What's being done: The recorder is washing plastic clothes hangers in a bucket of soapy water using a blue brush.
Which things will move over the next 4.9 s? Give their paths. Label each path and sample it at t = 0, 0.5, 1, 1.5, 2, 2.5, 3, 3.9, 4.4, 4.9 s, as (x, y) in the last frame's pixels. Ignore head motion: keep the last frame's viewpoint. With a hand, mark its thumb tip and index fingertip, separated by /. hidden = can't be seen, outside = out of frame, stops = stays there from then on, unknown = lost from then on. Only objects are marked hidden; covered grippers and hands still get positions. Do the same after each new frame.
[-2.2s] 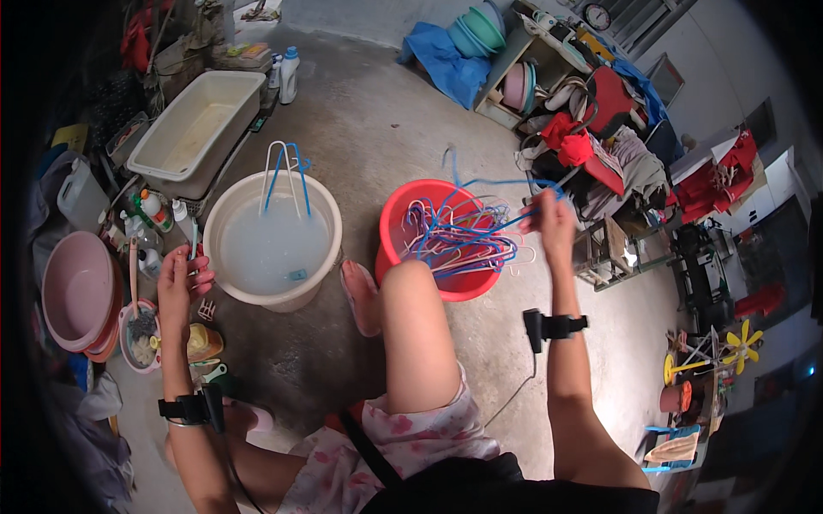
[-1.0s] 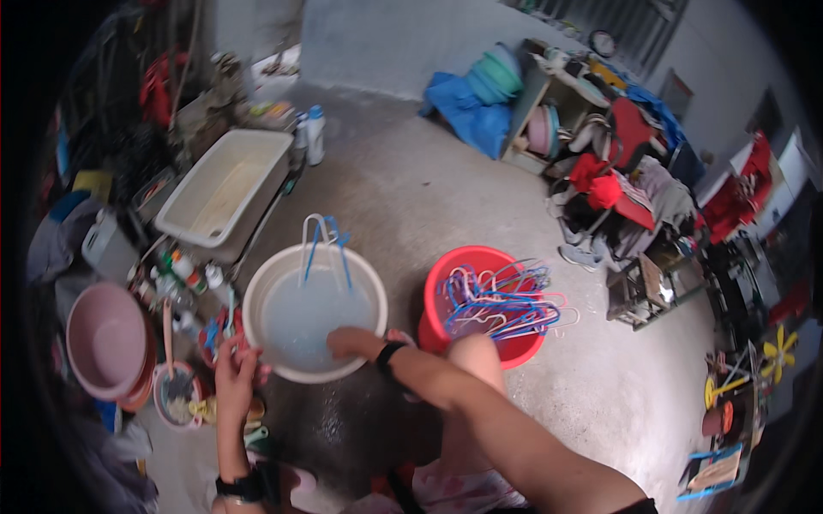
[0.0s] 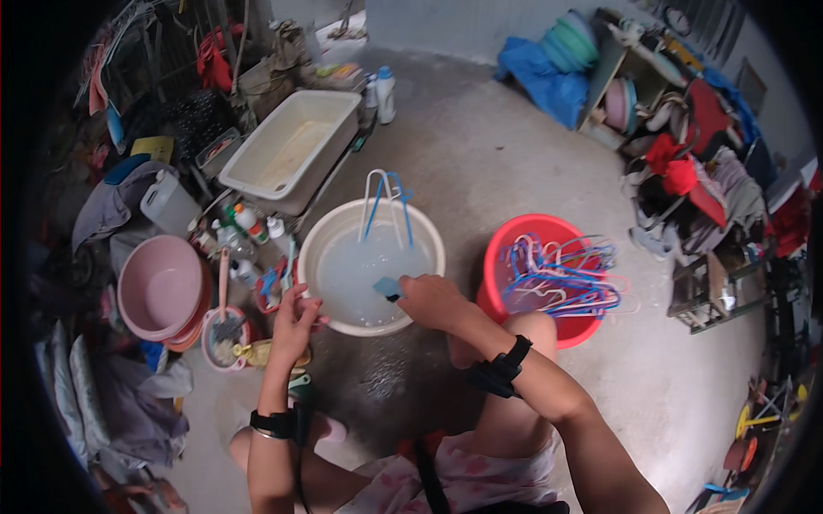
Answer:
blue scrub brush: (390, 289) (387, 275) (391, 274) (396, 289) (401, 301) (372, 251) (386, 274) (411, 269) (385, 255) (370, 261)
white plastic hanger: (381, 207) (381, 207) (370, 216) (335, 281) (326, 288) (339, 273) (342, 253) (338, 262) (345, 254) (337, 264)
left hand: (313, 300)/(306, 283) (343, 214)/(336, 209) (377, 180)/(359, 177) (317, 262)/(298, 254) (321, 287)/(304, 256) (294, 238)/(320, 233) (296, 228)/(328, 223) (284, 234)/(319, 227) (293, 229)/(329, 220) (292, 230)/(327, 223)
right hand: (407, 293)/(409, 289) (392, 304)/(384, 301) (387, 305)/(379, 302) (401, 308)/(394, 308) (411, 299)/(411, 297) (425, 263)/(421, 250) (448, 297)/(435, 278) (430, 275)/(429, 266) (447, 280)/(444, 262) (433, 286)/(426, 264)

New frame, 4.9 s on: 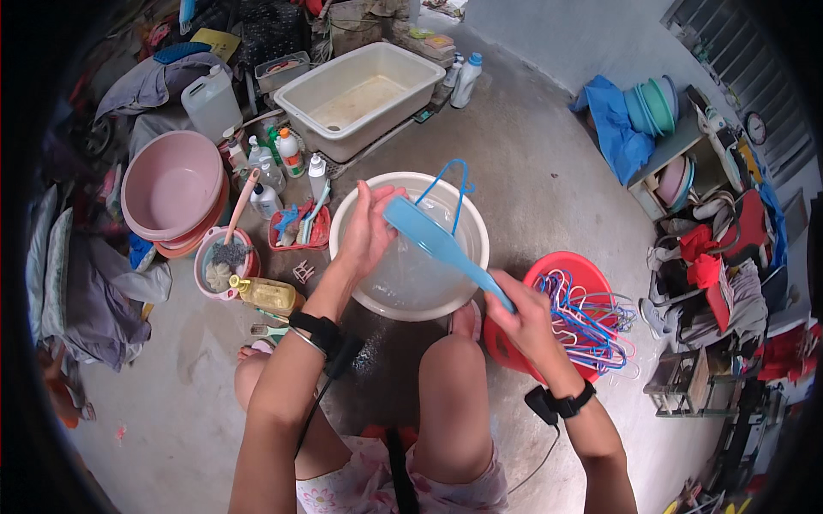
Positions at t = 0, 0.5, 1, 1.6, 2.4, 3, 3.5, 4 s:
blue scrub brush: (440, 245) (461, 266) (444, 267) (462, 234) (424, 251) (361, 285) (414, 228) (434, 260)
white plastic hanger: (389, 231) (377, 237) (378, 254) (360, 241) (381, 257) (368, 288) (364, 275) (346, 266)
left hand: (359, 178)/(395, 185) (337, 183)/(374, 191) (345, 233)/(355, 228) (305, 214)/(322, 205) (336, 273)/(342, 253) (335, 308)/(335, 312) (329, 290)/(332, 293) (302, 306)/(314, 280)
right hand: (490, 295)/(492, 270) (485, 286)/(487, 278) (474, 292)/(475, 289) (482, 256)/(473, 258) (445, 288)/(449, 277) (393, 326)/(397, 298) (444, 270)/(441, 261) (444, 282)/(443, 279)

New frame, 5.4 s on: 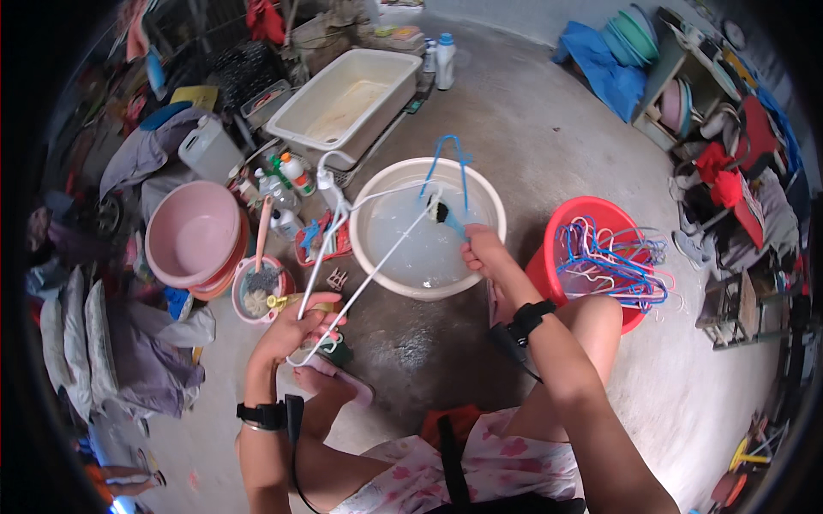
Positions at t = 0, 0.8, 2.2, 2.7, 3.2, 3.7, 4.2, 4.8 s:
blue scrub brush: (447, 217) (474, 242) (449, 235) (443, 191) (464, 177) (453, 242) (413, 209) (443, 200)
white plastic hanger: (360, 244) (360, 198) (363, 182) (391, 179) (393, 203) (356, 216) (374, 235) (310, 219)
left hand: (326, 308)/(338, 295) (358, 244)/(369, 234) (344, 219)/(360, 227) (366, 211)/(377, 219) (348, 247)/(358, 254) (308, 276)/(314, 278) (325, 285)/(325, 294) (279, 283)/(296, 295)
right hand: (468, 232)/(461, 233) (488, 230)/(486, 231) (483, 257)/(477, 251) (475, 231)/(469, 212) (486, 210)/(483, 197) (473, 249)/(471, 247) (458, 246)/(453, 223) (472, 211)/(462, 209)

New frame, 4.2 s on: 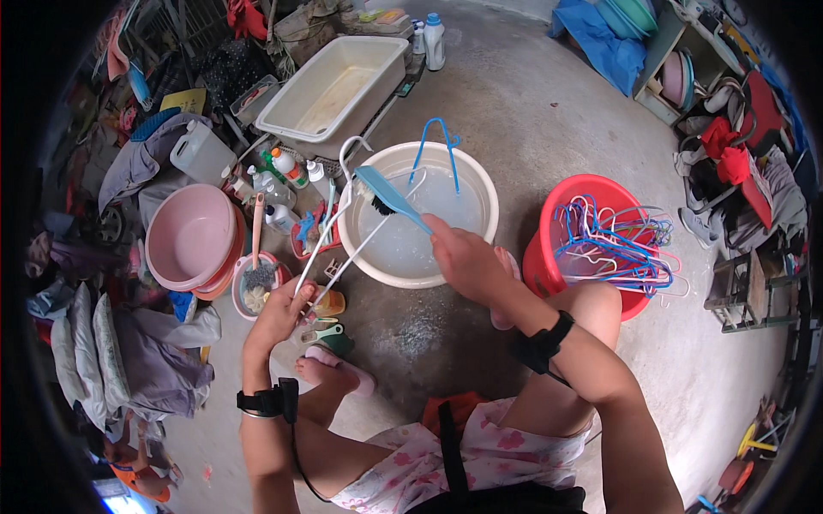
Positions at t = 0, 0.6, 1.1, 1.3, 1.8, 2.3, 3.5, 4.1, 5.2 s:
blue scrub brush: (391, 199) (428, 185) (431, 228) (435, 209) (427, 164) (442, 179) (440, 243) (393, 163) (443, 249)
white plastic hanger: (356, 229) (287, 220) (340, 177) (362, 162) (374, 146) (353, 156) (333, 151) (385, 161) (319, 152)
left hand: (310, 283)/(313, 291) (262, 287)/(281, 296) (334, 213)/(358, 225) (359, 202)/(380, 213) (380, 176)/(400, 184) (354, 198)/(368, 193) (355, 207)/(366, 195) (398, 215)/(412, 211) (340, 206)/(353, 197)
right hand: (440, 235)/(434, 210) (459, 195)/(449, 193) (451, 224)/(451, 222) (468, 210)/(462, 206) (468, 192)/(458, 182) (462, 196)/(459, 191) (460, 247)/(456, 242) (434, 203)/(427, 184) (455, 247)/(453, 244)

